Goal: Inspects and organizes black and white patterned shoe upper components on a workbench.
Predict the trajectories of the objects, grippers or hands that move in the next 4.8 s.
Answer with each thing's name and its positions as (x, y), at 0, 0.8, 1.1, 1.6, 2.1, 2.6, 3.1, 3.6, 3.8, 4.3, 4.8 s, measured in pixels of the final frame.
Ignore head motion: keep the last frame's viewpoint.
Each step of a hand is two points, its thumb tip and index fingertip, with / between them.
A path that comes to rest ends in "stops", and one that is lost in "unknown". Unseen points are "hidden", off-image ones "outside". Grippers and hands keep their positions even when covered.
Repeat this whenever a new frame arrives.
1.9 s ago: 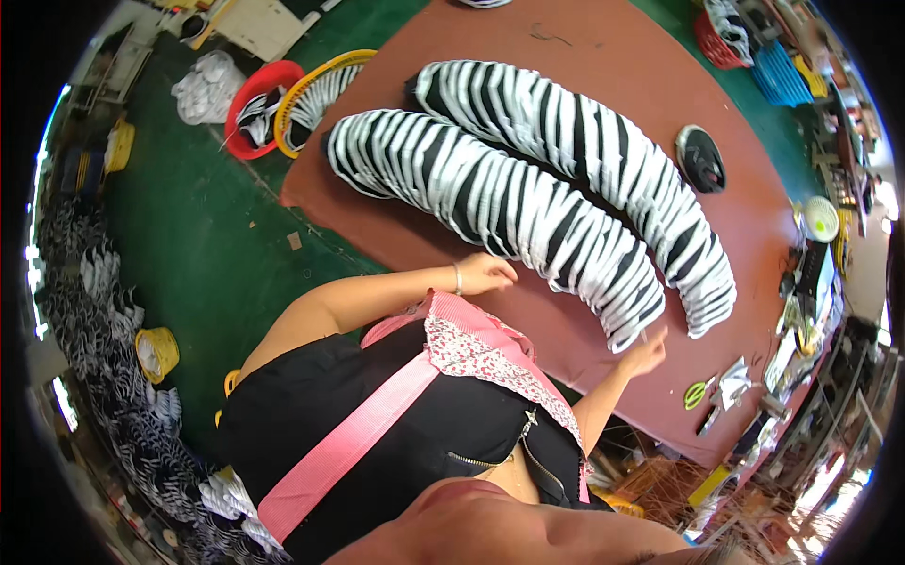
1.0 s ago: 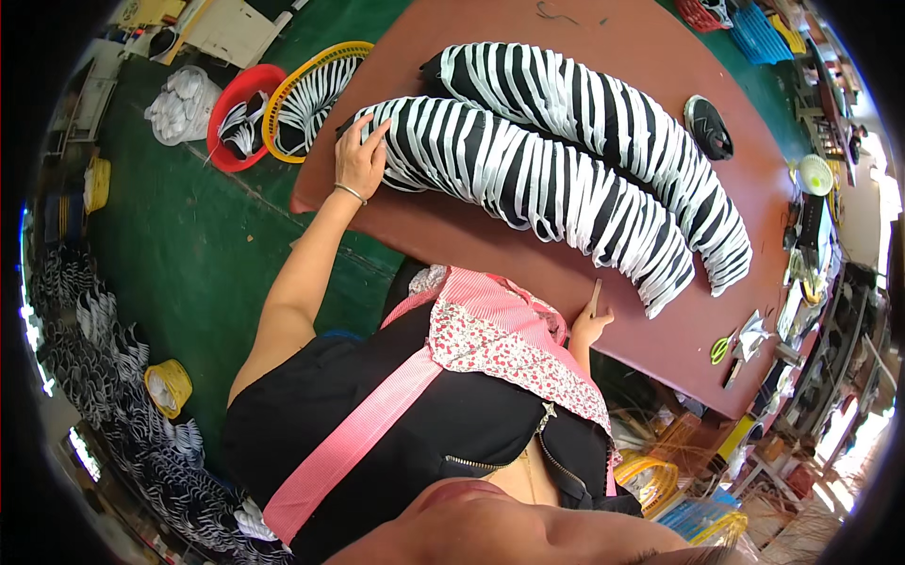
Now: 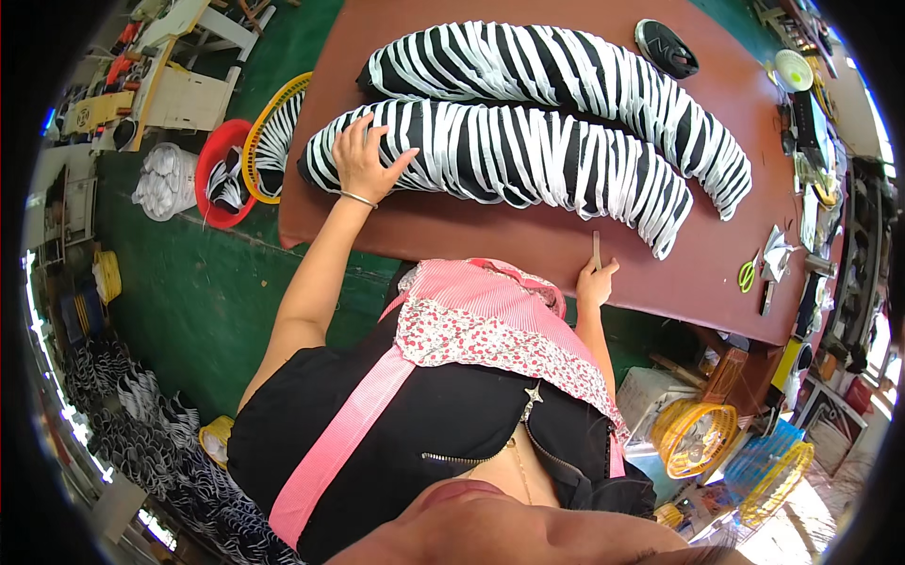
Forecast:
short stack of black and white shoe uppers: (629, 179) (629, 179) (629, 179) (629, 179) (629, 179) (629, 179) (629, 179) (629, 179) (618, 186) (656, 223) (695, 238)
thin tan strap: (597, 250) (592, 249) (590, 249) (588, 249) (587, 249) (583, 248) (581, 259) (658, 295) (664, 296) (678, 301) (714, 309)
left hand: (410, 150)/(385, 128) (396, 147)/(437, 125) (435, 151)/(440, 122) (447, 149)/(482, 130) (496, 139)/(518, 113) (512, 134)/(515, 123) (528, 149)/(496, 124) (502, 144)/(530, 123) (494, 151)/(511, 121) (588, 222)/(604, 179) (628, 251)/(641, 202)
right hand: (594, 258)/(614, 259) (589, 260)/(609, 259) (588, 258)/(607, 259) (585, 259)/(605, 258) (584, 258)/(604, 258) (580, 256)/(601, 257) (594, 266)/(610, 264) (693, 234)/(681, 233) (650, 190)/(647, 198) (693, 240)/(687, 234) (749, 255)/(752, 263)

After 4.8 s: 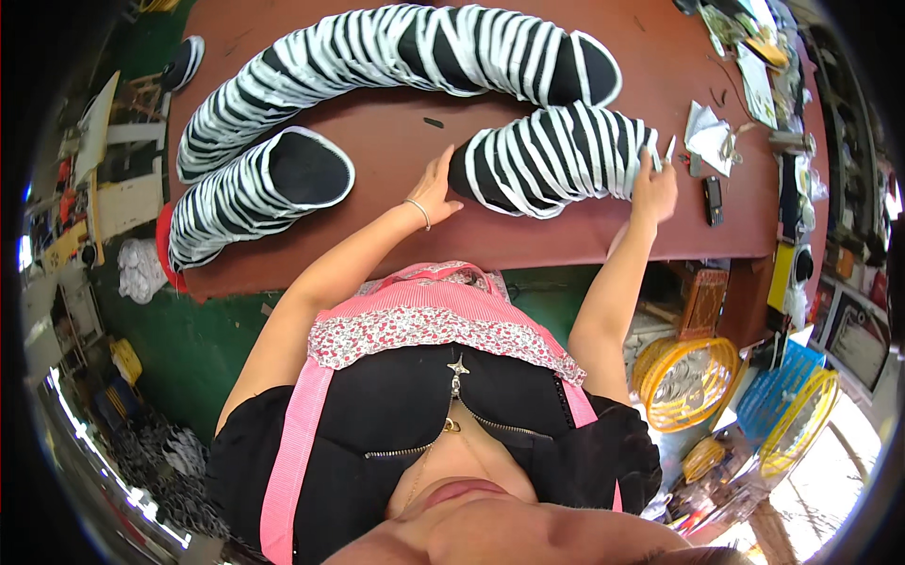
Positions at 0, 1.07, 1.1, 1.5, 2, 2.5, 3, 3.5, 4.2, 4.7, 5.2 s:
thin tan strap: (618, 240) (424, 263) (424, 264) (418, 240) (417, 243) (403, 249) (396, 252) (392, 253) (437, 233) (432, 233) (586, 181)
left hand: (461, 205)/(452, 146) (211, 158)/(191, 137) (212, 157)/(193, 132) (215, 138)/(209, 121) (216, 129)/(221, 101) (237, 109)/(231, 84) (255, 89)/(245, 81) (257, 92)/(269, 60) (279, 78)/(292, 42) (286, 66)/(282, 60) (307, 39)/(278, 48)
right hand: (648, 156)/(664, 165) (388, 224)/(418, 205) (388, 224)/(418, 205) (391, 229)/(422, 207) (390, 232)/(421, 208) (384, 232)/(415, 210) (378, 234)/(410, 211) (376, 235)/(408, 211) (444, 202)/(455, 210) (432, 204)/(439, 210) (631, 77)/(638, 83)

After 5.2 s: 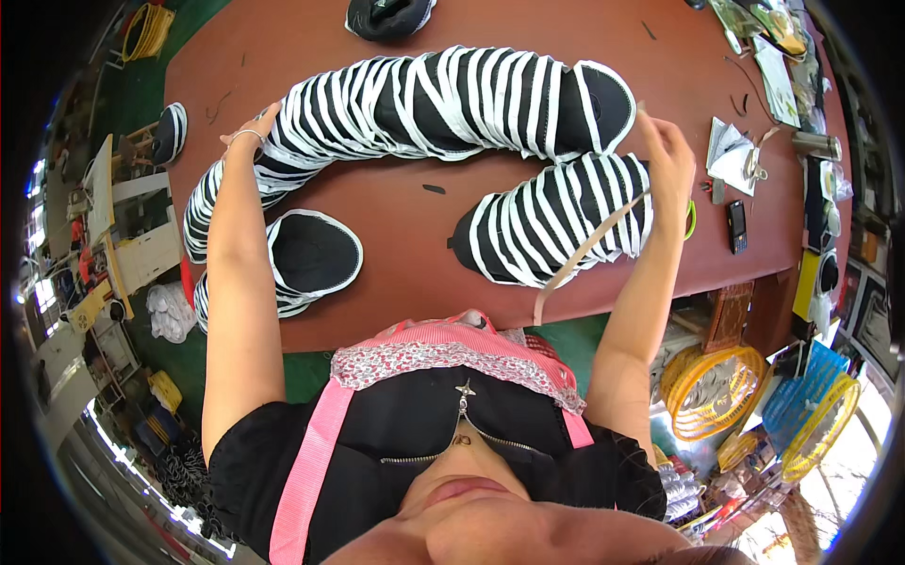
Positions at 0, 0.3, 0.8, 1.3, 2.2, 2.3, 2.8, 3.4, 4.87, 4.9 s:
stack of black and white shoe uppers: (280, 266) (280, 266) (280, 266) (280, 266) (280, 266) (280, 266) (271, 271) (275, 273) (268, 301) (268, 301)
stack of black and white shoe uppers: (464, 102) (459, 116) (501, 96) (535, 83) (532, 72) stops
thin tan strap: (587, 246) (605, 257) (631, 225) (644, 235) (456, 286) (429, 200) (491, 227) stops
left hand: (280, 107)/(256, 118) (278, 147)/(258, 146) (358, 121)/(349, 128) (393, 116)/(378, 122) (412, 287)/(424, 274) (400, 299)/(410, 288) (216, 283)/(218, 274) (202, 285)/(214, 278) (222, 317)/(209, 305) (221, 318)/(208, 304)
right hand: (630, 122)/(639, 121) (559, 99)/(554, 110) (629, 66)/(622, 70) (699, 89)/(719, 114) (409, 219)/(405, 220) (404, 172)/(401, 171) (305, 215)/(332, 223) (296, 277)/(304, 262) (354, 289)/(376, 265) (355, 289)/(376, 267)

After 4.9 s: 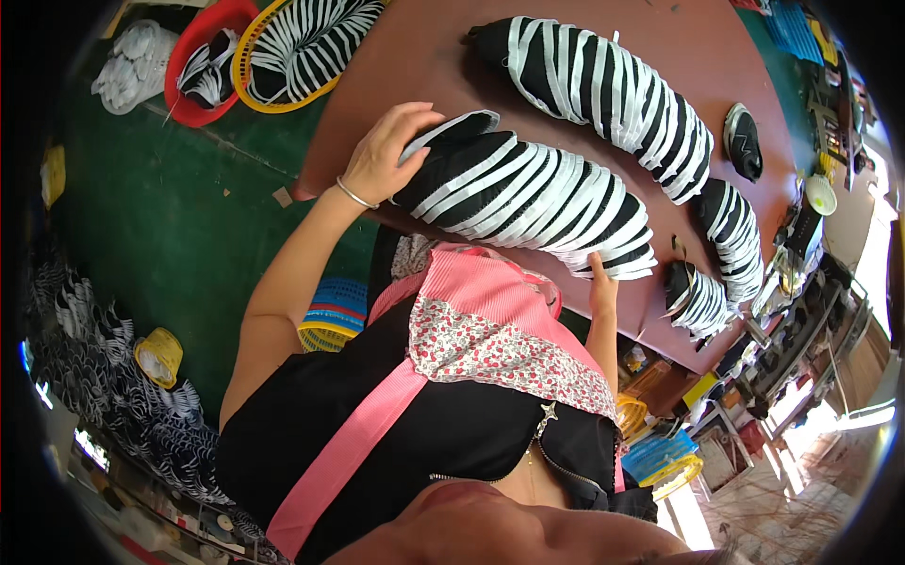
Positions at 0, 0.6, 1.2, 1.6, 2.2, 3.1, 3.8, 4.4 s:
stack of black and white shoe uppers: (526, 198) (543, 197) (542, 200) (538, 200) (541, 200) (523, 193) (542, 200) (544, 199)
left hand: (425, 150)/(433, 115) (456, 177)/(462, 136) (463, 173)/(475, 160) (475, 177)/(481, 152) (498, 195)/(495, 165) (422, 116)/(429, 84) (445, 144)/(493, 139) (489, 163)/(530, 149)
right hand: (592, 253)/(601, 244) (583, 259)/(587, 250) (577, 261)/(582, 251) (573, 263)/(577, 253) (563, 265)/(568, 256) stops

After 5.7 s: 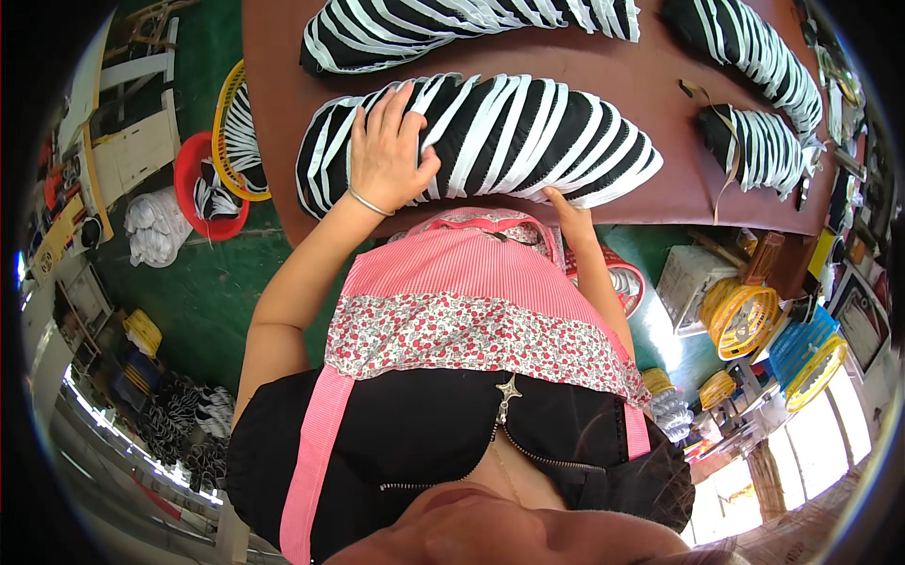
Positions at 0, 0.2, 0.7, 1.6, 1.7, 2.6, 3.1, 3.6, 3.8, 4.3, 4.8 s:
stack of black and white shoe uppers: (474, 138) (474, 139) (476, 136) (470, 135) (468, 134) (447, 127) (442, 128) (447, 125) (440, 131) (445, 130) (450, 127)
left hand: (429, 148)/(427, 116) (420, 148)/(472, 126) (429, 145)/(440, 126) (499, 150)/(464, 121) (487, 138)/(461, 125) (461, 130)/(471, 97) (448, 107)/(445, 98) (443, 99)/(466, 84) (459, 119)/(500, 114) (473, 124)/(501, 94) (502, 144)/(510, 123)
right hand: (546, 189)/(551, 176) (543, 190)/(548, 177) (539, 190)/(543, 177) (527, 191)/(527, 180) (522, 193)/(522, 182) (488, 188)/(496, 166) (476, 195)/(478, 180) (472, 196)/(475, 176) (471, 203)/(471, 184) (474, 197)/(475, 182) (474, 199)/(476, 171)

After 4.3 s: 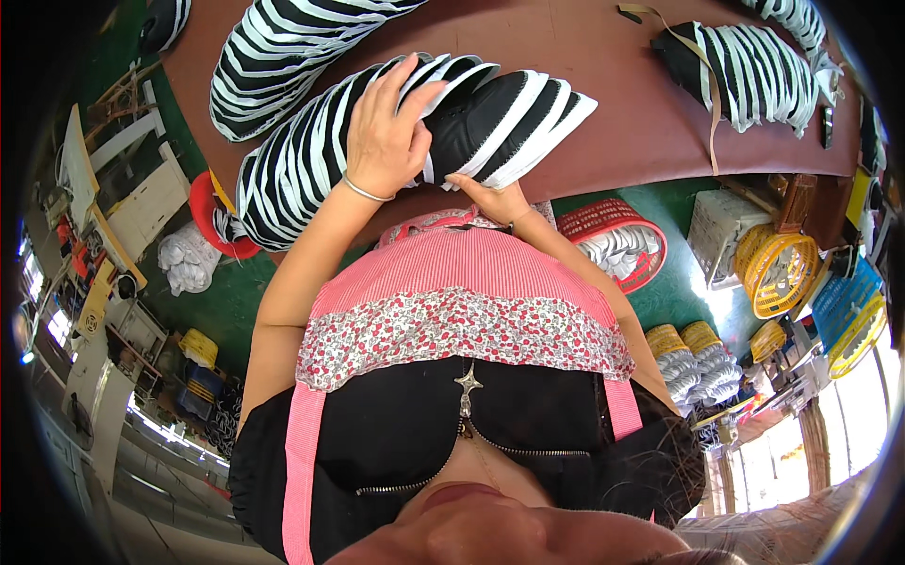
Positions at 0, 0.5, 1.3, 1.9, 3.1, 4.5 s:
stack of black and white shoe uppers: (400, 130) (402, 127) (408, 123) (403, 121) (456, 157) (441, 166)
stack of black and white shoe uppers: (297, 42) (297, 42) (297, 42) (297, 42) (297, 42) (314, 83)
left hand: (418, 121)/(435, 84) (448, 134)/(450, 112) (475, 127)/(483, 106) (493, 138)/(544, 128) (327, 132)/(344, 139) (310, 148)/(315, 147)
right hand: (451, 184)/(452, 168) (449, 187)/(449, 158) (442, 186)/(457, 142) (445, 178)/(464, 125) (553, 120)/(587, 103) (531, 36)/(539, 20)

